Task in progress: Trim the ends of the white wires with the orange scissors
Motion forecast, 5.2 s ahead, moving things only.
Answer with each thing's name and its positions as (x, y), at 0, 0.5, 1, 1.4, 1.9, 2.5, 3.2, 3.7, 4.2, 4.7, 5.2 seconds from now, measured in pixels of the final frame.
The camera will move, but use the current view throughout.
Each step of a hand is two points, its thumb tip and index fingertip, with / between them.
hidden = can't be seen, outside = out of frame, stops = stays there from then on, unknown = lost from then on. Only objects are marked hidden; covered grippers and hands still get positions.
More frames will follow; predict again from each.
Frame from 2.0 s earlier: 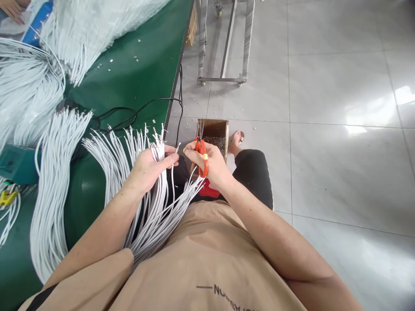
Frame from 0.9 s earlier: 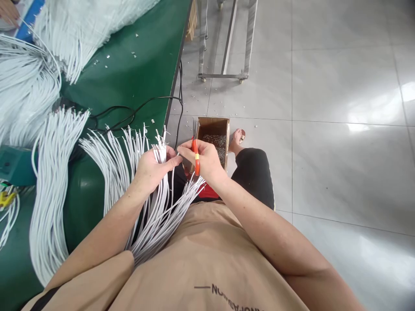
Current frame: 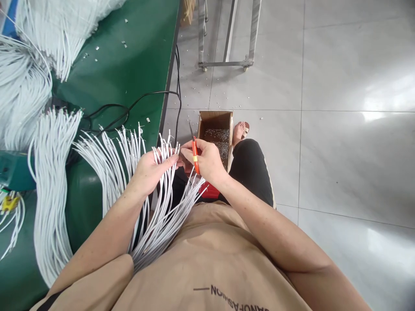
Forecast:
orange scissors: (195, 150) (196, 150) (191, 162) (191, 163) (201, 156) (199, 152) (194, 165) (201, 150) (198, 150) (192, 161) (192, 163)
left hand: (179, 155)/(180, 153) (180, 157)/(166, 157) (180, 156)/(166, 158) (179, 158)/(167, 159) (178, 157)/(174, 157) (184, 160)/(175, 159) (181, 160)/(174, 158) (178, 155)/(179, 152) (181, 158)/(171, 154) (178, 157)/(170, 152) (176, 158)/(168, 156)
right hand: (183, 150)/(183, 152) (181, 147)/(185, 150) (188, 161)/(195, 166) (187, 162)/(196, 166) (189, 158)/(193, 163) (183, 155)/(179, 153) (179, 163)/(183, 165) (187, 145)/(186, 143) (178, 147)/(177, 152) (192, 160)/(198, 164) (193, 164)/(199, 167)

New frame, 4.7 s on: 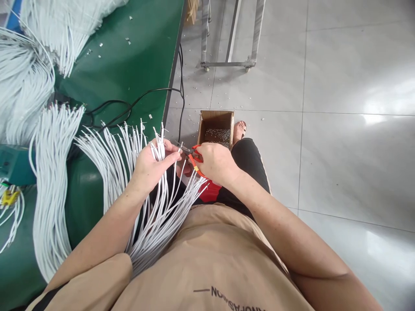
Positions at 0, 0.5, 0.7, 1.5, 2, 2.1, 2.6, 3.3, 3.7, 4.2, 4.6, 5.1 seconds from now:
orange scissors: (194, 158) (194, 160) (194, 161) (203, 150) (203, 151) (203, 152) (201, 153) (198, 151) (192, 156) (201, 155) (198, 160) (198, 163)
left hand: (180, 154)/(172, 149) (178, 154)/(170, 153) (179, 155)/(170, 154) (183, 157)/(174, 155) (184, 160)/(175, 156) (183, 160)/(174, 155) (182, 160)/(177, 160) (182, 158)/(172, 156) (180, 157)/(170, 160) (181, 155)/(171, 154) (182, 156)/(168, 157) (183, 157)/(170, 158)
right hand: (193, 157)/(199, 162) (195, 161)/(200, 165) (195, 162)/(201, 166) (184, 152)/(186, 151) (186, 153)/(184, 152) (187, 153)/(186, 152) (186, 153)/(187, 153) (183, 151)/(184, 153) (184, 154)/(184, 155) (188, 150)/(188, 153) (193, 158)/(200, 164) (195, 164)/(204, 169)

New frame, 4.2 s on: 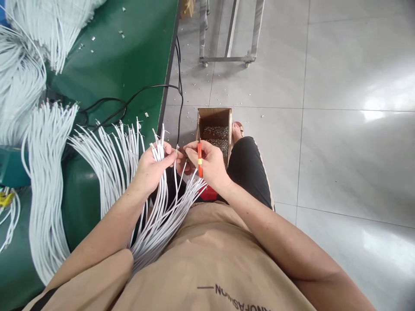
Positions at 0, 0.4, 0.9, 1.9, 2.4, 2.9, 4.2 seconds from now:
orange scissors: (200, 155) (196, 160) (196, 163) (195, 164) (198, 165) (202, 152) (203, 152)
bundle of white wires: (161, 205) (161, 207) (161, 209) (162, 209) (163, 210) stops
left hand: (178, 154)/(168, 154) (179, 156)/(166, 157) (181, 157)/(167, 158) (178, 158)/(167, 159) (181, 159)/(167, 159) stops
right hand: (186, 149)/(186, 152) (191, 158)/(198, 164) (193, 164)/(203, 168) (195, 164)/(203, 169) (190, 166)/(203, 170) (185, 157)/(183, 156) (184, 143)/(190, 157)

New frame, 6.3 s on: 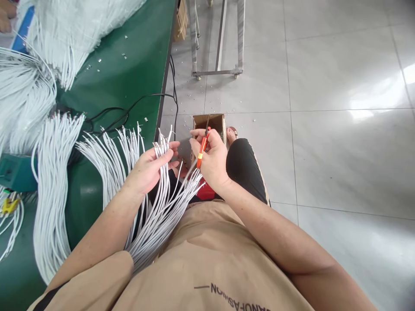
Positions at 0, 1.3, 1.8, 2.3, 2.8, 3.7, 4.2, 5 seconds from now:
orange scissors: (203, 145) (190, 158) (192, 160) (190, 160) (194, 145) (198, 147) stops
left hand: (176, 151)/(178, 145) (175, 153)/(170, 150) (175, 154)/(169, 151) (176, 155)/(164, 155) (177, 155)/(166, 155) (177, 156)/(168, 152) stops
right hand: (191, 141)/(192, 138) (189, 159)/(195, 164) (192, 160)/(199, 166) (189, 161)/(196, 166) (176, 146)/(177, 150) (181, 148)/(178, 150) (176, 151)/(178, 150) (176, 151)/(178, 151)

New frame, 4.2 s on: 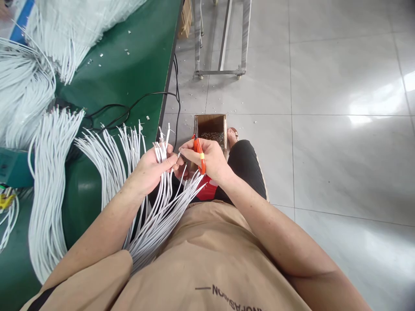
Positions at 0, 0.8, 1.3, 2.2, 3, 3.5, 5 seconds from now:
orange scissors: (198, 149) (200, 150) (197, 150) (194, 157) (195, 156) (194, 141) (184, 156)
left hand: (181, 157)/(172, 154) (180, 157)/(172, 152) (175, 153)/(167, 149) (178, 156)/(178, 144) (178, 156)/(176, 140) (171, 148)/(175, 143) (173, 151)/(168, 147)
right hand: (179, 152)/(180, 151) (178, 151)/(180, 152) (182, 149)/(188, 156) (196, 156)/(201, 160) (189, 153)/(196, 160) (183, 136)/(183, 139) (180, 155)/(189, 161)

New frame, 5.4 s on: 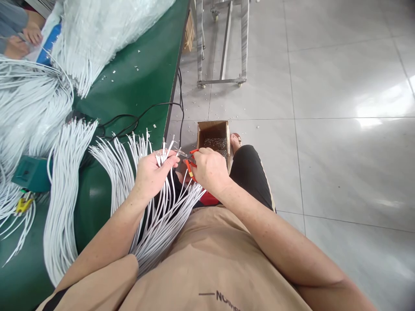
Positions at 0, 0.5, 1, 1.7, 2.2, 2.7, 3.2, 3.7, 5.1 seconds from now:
orange scissors: (191, 162) (200, 150) (193, 159) (203, 141) (189, 150) (195, 154) (190, 159) (190, 161) (196, 157)
left hand: (177, 156)/(176, 155) (181, 158)/(183, 161) (184, 160)/(181, 157) (177, 154)/(181, 154) (177, 153)/(169, 153) (177, 155)/(163, 155) (176, 155)/(168, 155) stops
right hand: (188, 161)/(195, 165) (182, 151)/(180, 154) (184, 158)/(191, 161) (189, 134)/(188, 134) (174, 147)/(179, 151) (179, 148)/(183, 155) (189, 161)/(197, 165) (192, 163)/(197, 167) (182, 155)/(185, 158)

